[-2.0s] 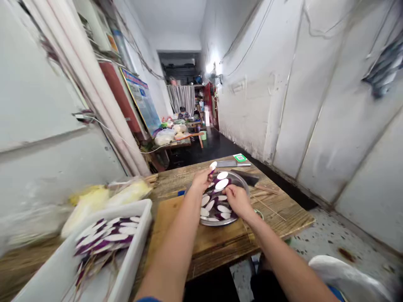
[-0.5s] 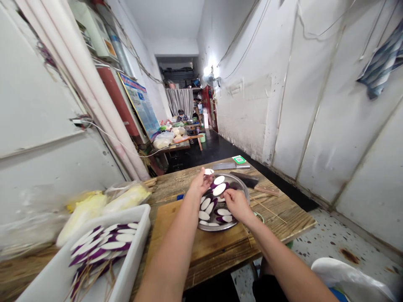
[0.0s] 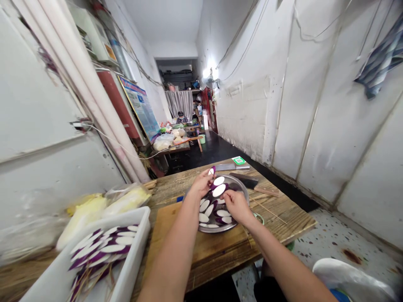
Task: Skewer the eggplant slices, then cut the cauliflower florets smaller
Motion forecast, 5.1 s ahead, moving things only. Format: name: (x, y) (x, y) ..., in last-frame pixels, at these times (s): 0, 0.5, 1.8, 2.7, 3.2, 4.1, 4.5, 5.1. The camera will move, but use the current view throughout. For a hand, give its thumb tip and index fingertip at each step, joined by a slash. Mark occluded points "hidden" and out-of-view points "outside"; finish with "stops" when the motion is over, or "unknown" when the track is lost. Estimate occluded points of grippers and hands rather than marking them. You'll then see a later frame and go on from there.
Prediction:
left hand: (215, 174)/(213, 173) (206, 170)/(207, 169) (206, 170)/(206, 171) (205, 170)/(205, 171) (206, 170)/(206, 172) (210, 172)/(210, 173) (212, 174)/(212, 174) (215, 169)/(217, 174)

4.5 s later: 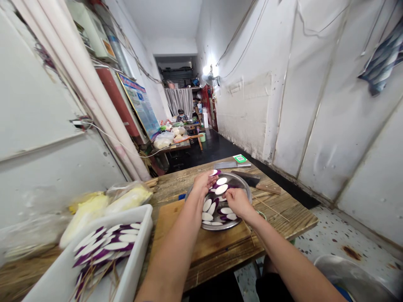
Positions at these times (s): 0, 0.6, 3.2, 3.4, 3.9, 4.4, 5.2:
bamboo skewer with eggplant slices: (222, 188) (226, 182) (212, 182) (210, 184) (204, 188) (208, 182) (207, 183)
oval eggplant slice: (215, 173) (220, 173) (205, 175) (202, 178) (196, 180) (200, 175) (199, 176)
round steel bowl: (224, 201) (224, 201) (224, 201) (224, 201) (215, 197) (201, 205) (187, 212)
left hand: (215, 171)/(214, 172) (217, 167)/(220, 172) (155, 250)/(160, 246) (155, 249)/(157, 247) (180, 201)/(183, 208) (177, 214)/(173, 223) (202, 213)/(200, 208)
right hand: (228, 194)/(222, 199) (231, 188)/(225, 192) (212, 192)/(217, 190) (212, 195)/(213, 195) (206, 198)/(207, 202) (213, 190)/(210, 195) (213, 191)/(207, 195)

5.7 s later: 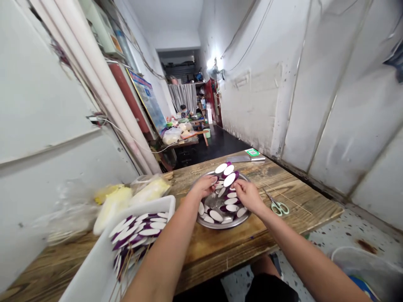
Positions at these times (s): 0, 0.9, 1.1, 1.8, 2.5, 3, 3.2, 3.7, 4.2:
bamboo skewer with eggplant slices: (229, 176) (226, 181) (226, 181) (226, 181) (225, 181) stops
oval eggplant slice: (221, 169) (217, 174) (216, 174) (216, 174) (215, 175) stops
oval eggplant slice: (213, 180) (217, 167) (213, 167) (209, 170) (209, 165) stops
left hand: (219, 179)/(219, 179) (217, 166)/(216, 166) (215, 165)/(215, 164) (212, 168)/(206, 163) (212, 165)/(212, 165) (210, 164)/(210, 164) stops

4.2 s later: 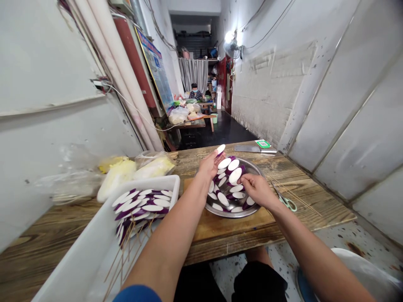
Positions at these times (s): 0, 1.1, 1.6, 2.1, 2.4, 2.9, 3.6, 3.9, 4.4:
bamboo skewer with eggplant slices: (234, 172) (235, 172) (235, 169) (235, 162) (234, 160) (227, 155) (229, 158) (228, 159) (226, 160)
oval eggplant slice: (224, 164) (225, 163) (227, 162) (228, 157) (226, 155) (219, 149) (222, 149) (220, 151) (219, 153)
oval eggplant slice: (220, 150) (224, 152) (228, 153) (229, 148) (227, 146) (221, 141) (224, 143) (223, 145) (218, 147)
left hand: (218, 150)/(220, 149) (223, 153)/(223, 153) (225, 154)/(225, 153) (226, 149)/(231, 149) (234, 154)/(236, 153) (230, 156)/(229, 154) (228, 151)/(231, 152) (227, 154)/(226, 152) (219, 148)/(221, 149)
right hand: (242, 180)/(238, 185) (243, 180)/(238, 185) (243, 178)/(239, 184) (244, 174)/(240, 181) (242, 172)/(238, 178) (237, 172)/(233, 179) (239, 173)/(234, 178) stops

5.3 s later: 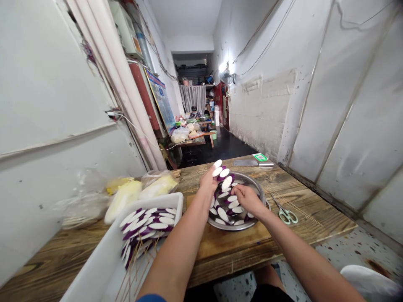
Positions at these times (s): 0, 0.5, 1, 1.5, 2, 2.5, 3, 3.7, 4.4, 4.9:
bamboo skewer with eggplant slices: (225, 176) (224, 170) (149, 191) (137, 221) (132, 221) (131, 224) stops
oval eggplant slice: (217, 172) (217, 164) (143, 184) (134, 216) hidden hidden hidden hidden hidden hidden
oval eggplant slice: (217, 164) (217, 156) (150, 177) (138, 209) hidden hidden hidden hidden hidden hidden
bare bamboo skewer: hidden hidden hidden hidden hidden (285, 196) (274, 190) (257, 192) (246, 185) (250, 176)
left hand: (216, 165)/(216, 165) (222, 163)/(223, 161) (151, 184)/(152, 181) (139, 219)/(126, 228) (147, 209)/(134, 213) (242, 191)/(238, 193) (242, 200)/(242, 196) (236, 165)/(236, 162) (232, 166)/(229, 164) (241, 171)/(239, 169)
right hand: (235, 190)/(232, 196) (233, 185)/(230, 191) (238, 236)/(231, 228) (295, 208)/(290, 207) (283, 206)/(286, 209) (294, 203)/(292, 205) (288, 206)/(284, 202) (271, 206)/(263, 199) (243, 182)/(243, 184) (242, 174)/(244, 177)

